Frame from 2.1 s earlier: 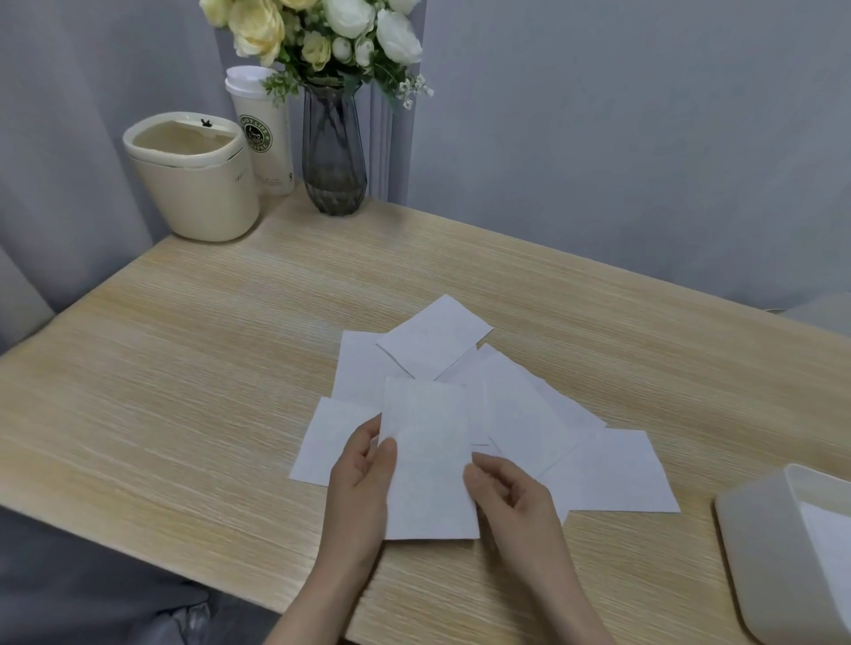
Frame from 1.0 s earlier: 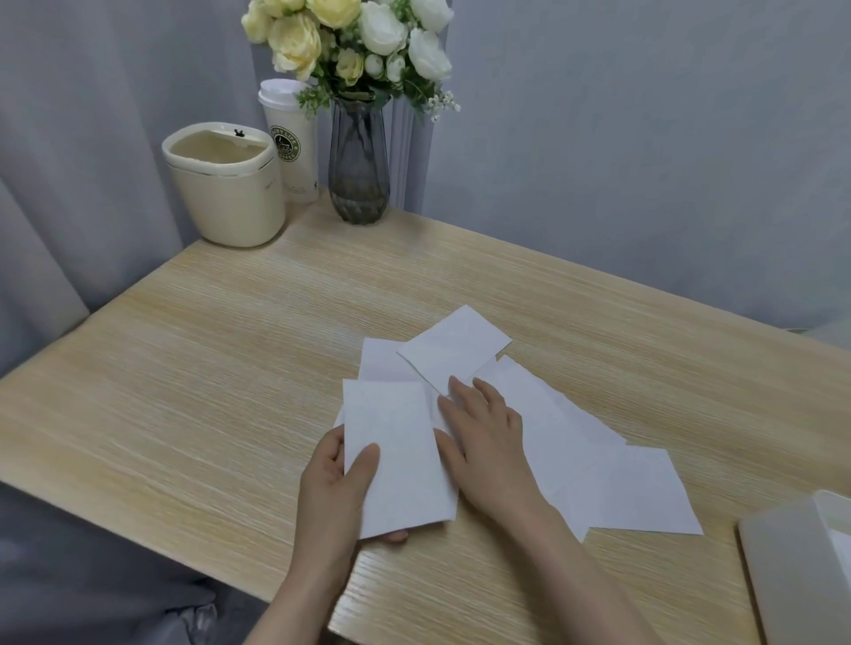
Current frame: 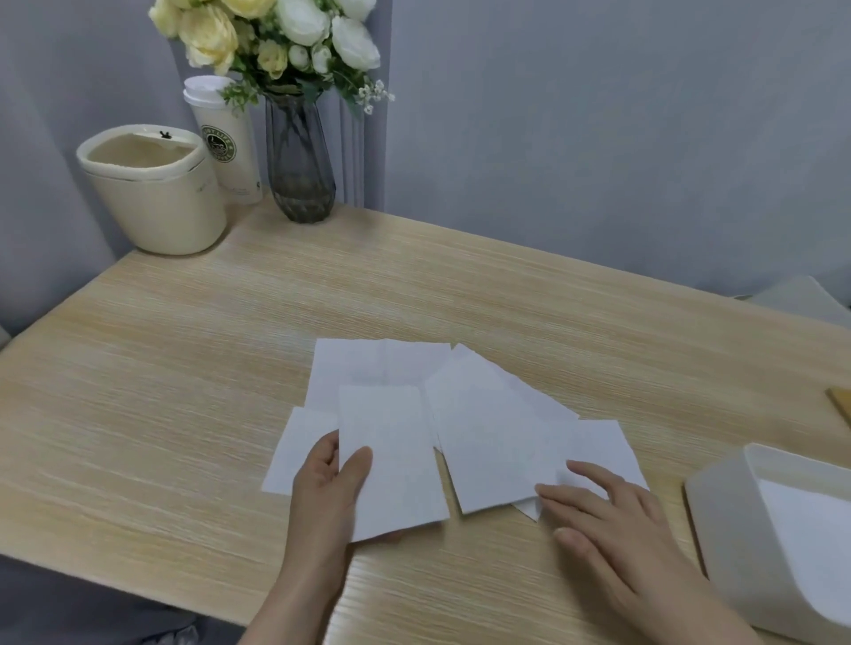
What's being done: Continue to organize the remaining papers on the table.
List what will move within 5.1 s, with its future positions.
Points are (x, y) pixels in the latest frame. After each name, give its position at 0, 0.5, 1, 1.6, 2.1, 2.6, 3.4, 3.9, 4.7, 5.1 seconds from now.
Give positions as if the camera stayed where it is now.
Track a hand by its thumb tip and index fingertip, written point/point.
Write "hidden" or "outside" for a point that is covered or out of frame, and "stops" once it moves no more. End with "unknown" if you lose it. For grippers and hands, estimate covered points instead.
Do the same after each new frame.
stack of white folded papers: (391, 460) (406, 462) (407, 463) (407, 462) (414, 467) (415, 465) (429, 483) (444, 482) (460, 460) (489, 457)
white folded paper sheet: (489, 450) (486, 453) (474, 446) (504, 420) (419, 466) (416, 464) hidden hidden hidden hidden
left hand: (368, 452)/(372, 434) (384, 452)/(389, 434) (383, 454)/(387, 431) (363, 441)/(383, 430) (367, 447)/(384, 427) (372, 444)/(387, 427) (385, 437)/(412, 429) (421, 454)/(426, 427) (401, 461)/(392, 415) (430, 455)/(422, 393)
right hand: (560, 514)/(537, 515) (499, 452)/(519, 434) (505, 438)/(513, 450) (534, 425)/(534, 433) (449, 461)/(450, 475) (445, 457)/(446, 472) (468, 468)/(456, 419) (457, 471)/(488, 417) (513, 474)/(521, 425) (542, 477)/(526, 438)

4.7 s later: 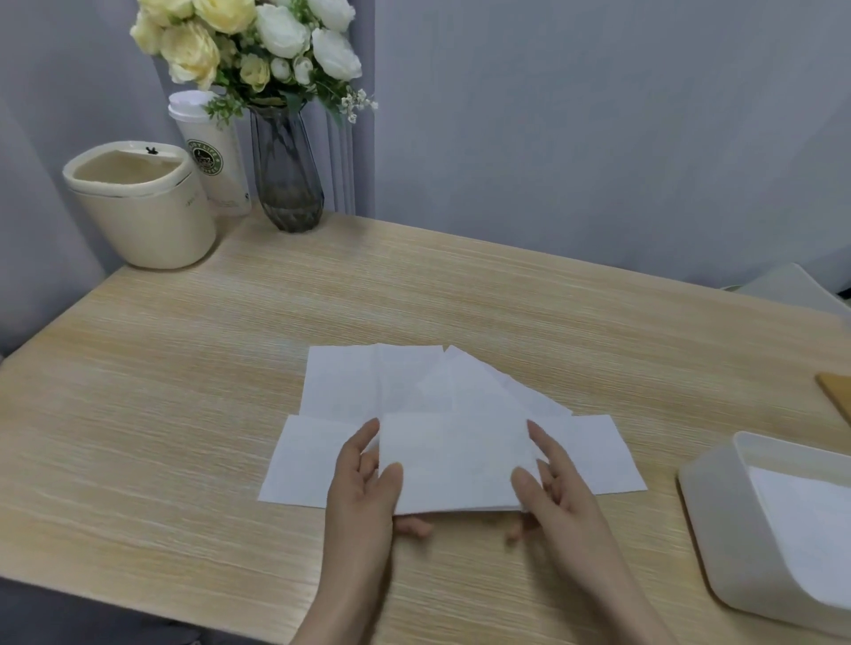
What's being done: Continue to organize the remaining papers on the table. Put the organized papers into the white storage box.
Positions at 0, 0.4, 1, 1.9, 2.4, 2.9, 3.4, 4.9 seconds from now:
stack of white folded papers: (455, 461) (486, 456) (675, 464) outside outside outside outside (823, 527)
left hand: (397, 465)/(386, 420) (425, 457)/(414, 396) (597, 462)/(606, 419) (832, 545)/(813, 510) (850, 559)/(827, 523) outside/(811, 560) (844, 626)/(813, 570) (484, 491)/(478, 472)
right hand: (508, 473)/(514, 424) (536, 474)/(518, 436) (726, 482)/(715, 468) outside outside outside/(826, 543) outside/(838, 559) (528, 424)/(528, 405)

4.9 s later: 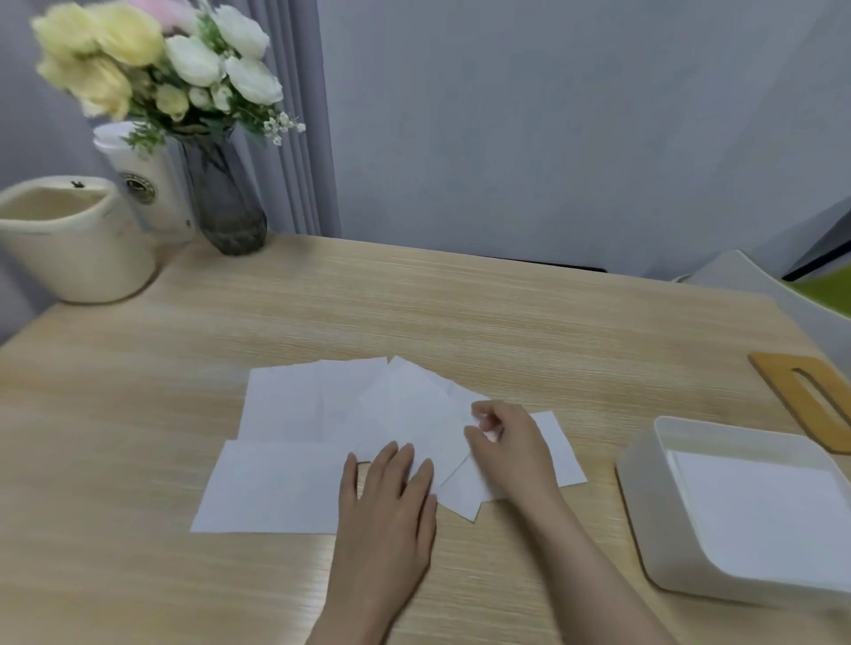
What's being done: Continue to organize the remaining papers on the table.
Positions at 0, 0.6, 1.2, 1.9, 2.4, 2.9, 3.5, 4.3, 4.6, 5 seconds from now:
white folded paper sheet: (419, 422) (416, 424) (460, 435) (295, 456) (245, 469) (246, 464) (344, 454) (349, 469) stops
white folded paper sheet: (279, 487) (279, 487) (279, 487) (279, 487) (279, 487) (313, 492) (407, 478) (376, 439) (343, 459) (341, 467)
left hand: (423, 499)/(421, 480) (424, 499)/(423, 479) (427, 453)/(447, 445) (268, 480)/(280, 462) (213, 492)/(218, 475) (214, 491)/(219, 469) (320, 475)/(330, 445) (308, 464)/(325, 444) (308, 459)/(325, 445) (302, 451)/(325, 444)
right hand: (468, 427)/(468, 408) (460, 421)/(470, 423) (499, 468)/(497, 476) (393, 477)/(387, 478) (321, 460)/(329, 437) (348, 443)/(351, 455) (438, 493)/(454, 494) (413, 465)/(419, 482) (380, 478)/(389, 495) (378, 484)/(387, 501)

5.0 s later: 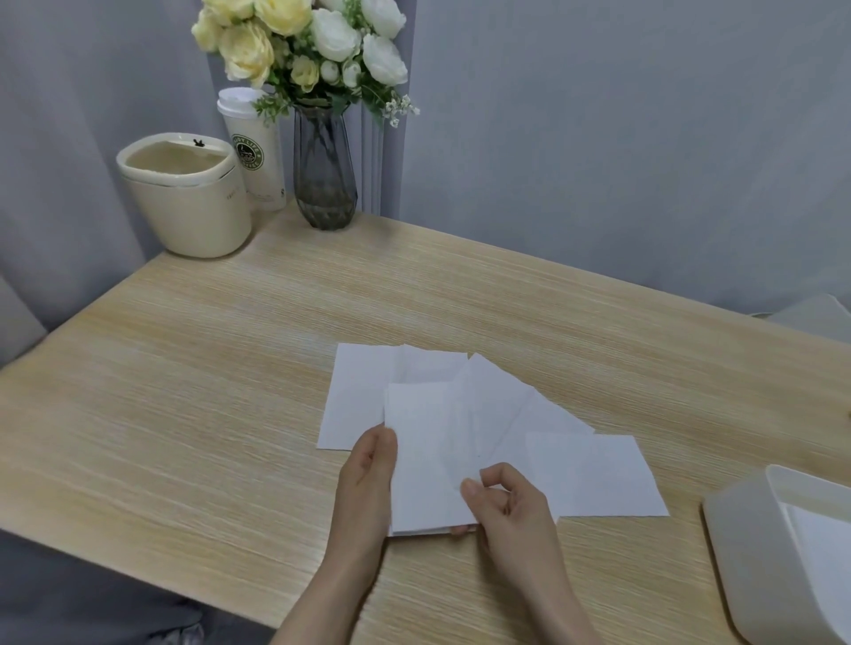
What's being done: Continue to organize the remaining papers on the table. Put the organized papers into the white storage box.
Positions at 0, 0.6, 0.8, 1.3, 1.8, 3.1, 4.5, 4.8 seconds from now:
white folded paper sheet: (431, 459) (467, 470) (471, 476) (498, 467) (577, 464) outside outside outside
left hand: (391, 433)/(413, 430) (463, 457)/(462, 427) (469, 462)/(470, 427) (440, 432)/(438, 389) (518, 463)/(529, 431) outside/(831, 557) (736, 560)/(735, 519) (585, 517)/(588, 491)
right hand: (464, 480)/(473, 498) (474, 470)/(517, 415) (493, 471)/(507, 414) (555, 469)/(567, 412) (632, 487)/(637, 463) outside outside/(844, 563) (725, 534)/(690, 504)

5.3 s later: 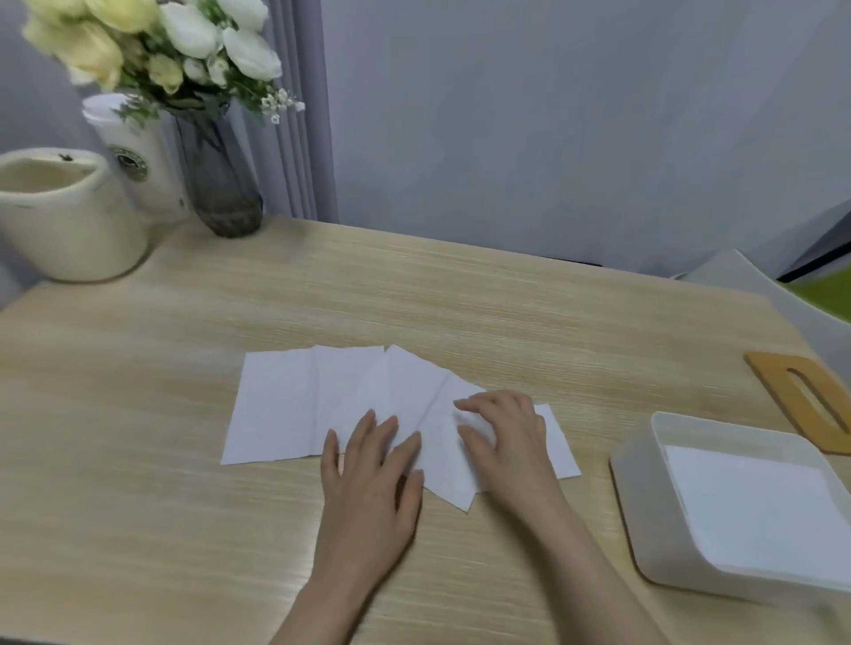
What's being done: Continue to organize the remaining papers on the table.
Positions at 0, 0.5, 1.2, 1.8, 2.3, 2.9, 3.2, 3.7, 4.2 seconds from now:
white creased paper sheet: (425, 416) (425, 417) (432, 427) (469, 460) (448, 461) (413, 467) stops
white folded paper sheet: (549, 442) (549, 442) (549, 442) (549, 442) (549, 442) (492, 459) (501, 460) (494, 481) (494, 480)
left hand: (417, 469)/(423, 445) (416, 472)/(422, 451) (420, 451)/(414, 408) (441, 437)/(460, 435) (418, 453)/(431, 449) (402, 471)/(406, 449) (397, 474)/(400, 445) stops
right hand: (462, 424)/(454, 403) (460, 387)/(444, 353) (466, 389)/(449, 370) (481, 420)/(489, 407) (464, 465)/(465, 442) (495, 432)/(487, 407) (489, 432)/(498, 414) (510, 454)/(528, 461) (514, 468)/(533, 482)

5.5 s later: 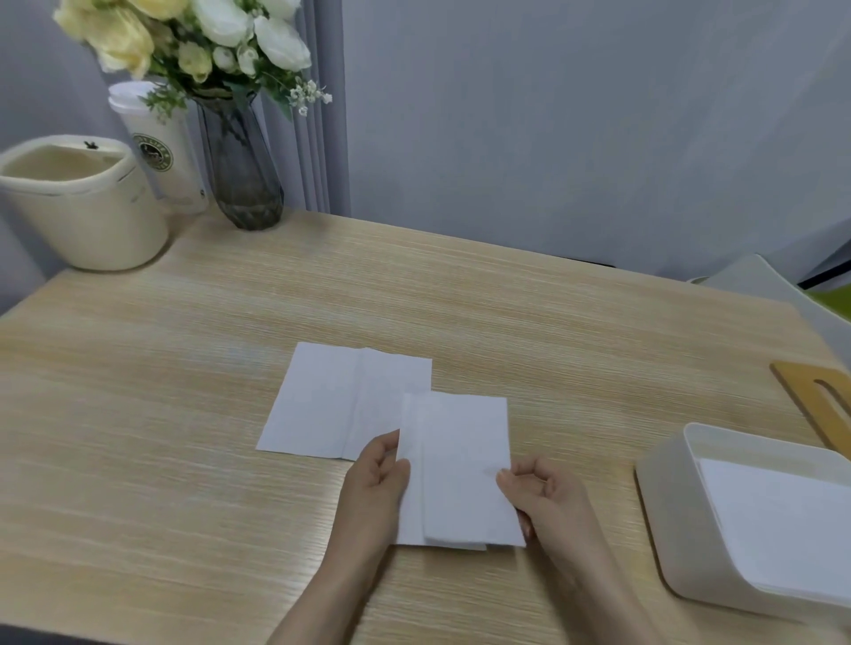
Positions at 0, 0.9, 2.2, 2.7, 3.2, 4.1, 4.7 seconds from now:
white creased paper sheet: (419, 472) (440, 471) (264, 454) (287, 454) (360, 461) stops
white folded paper sheet: (469, 468) (435, 468) hidden hidden hidden hidden hidden
white unfolded paper sheet: (352, 402) (352, 402) (358, 408) (411, 435) (445, 435) stops
left hand: (402, 469)/(416, 441) (407, 444)/(420, 432) (245, 450)/(241, 426) (270, 447)/(266, 422) (349, 450)/(345, 426) (343, 453)/(343, 426) (342, 453)/(344, 426)
right hand: (498, 476)/(497, 478) (472, 471)/(474, 476) (385, 467)/(390, 445) (482, 467)/(474, 468) (468, 469)/(477, 461) (441, 426)/(455, 424) (441, 422)/(461, 417)

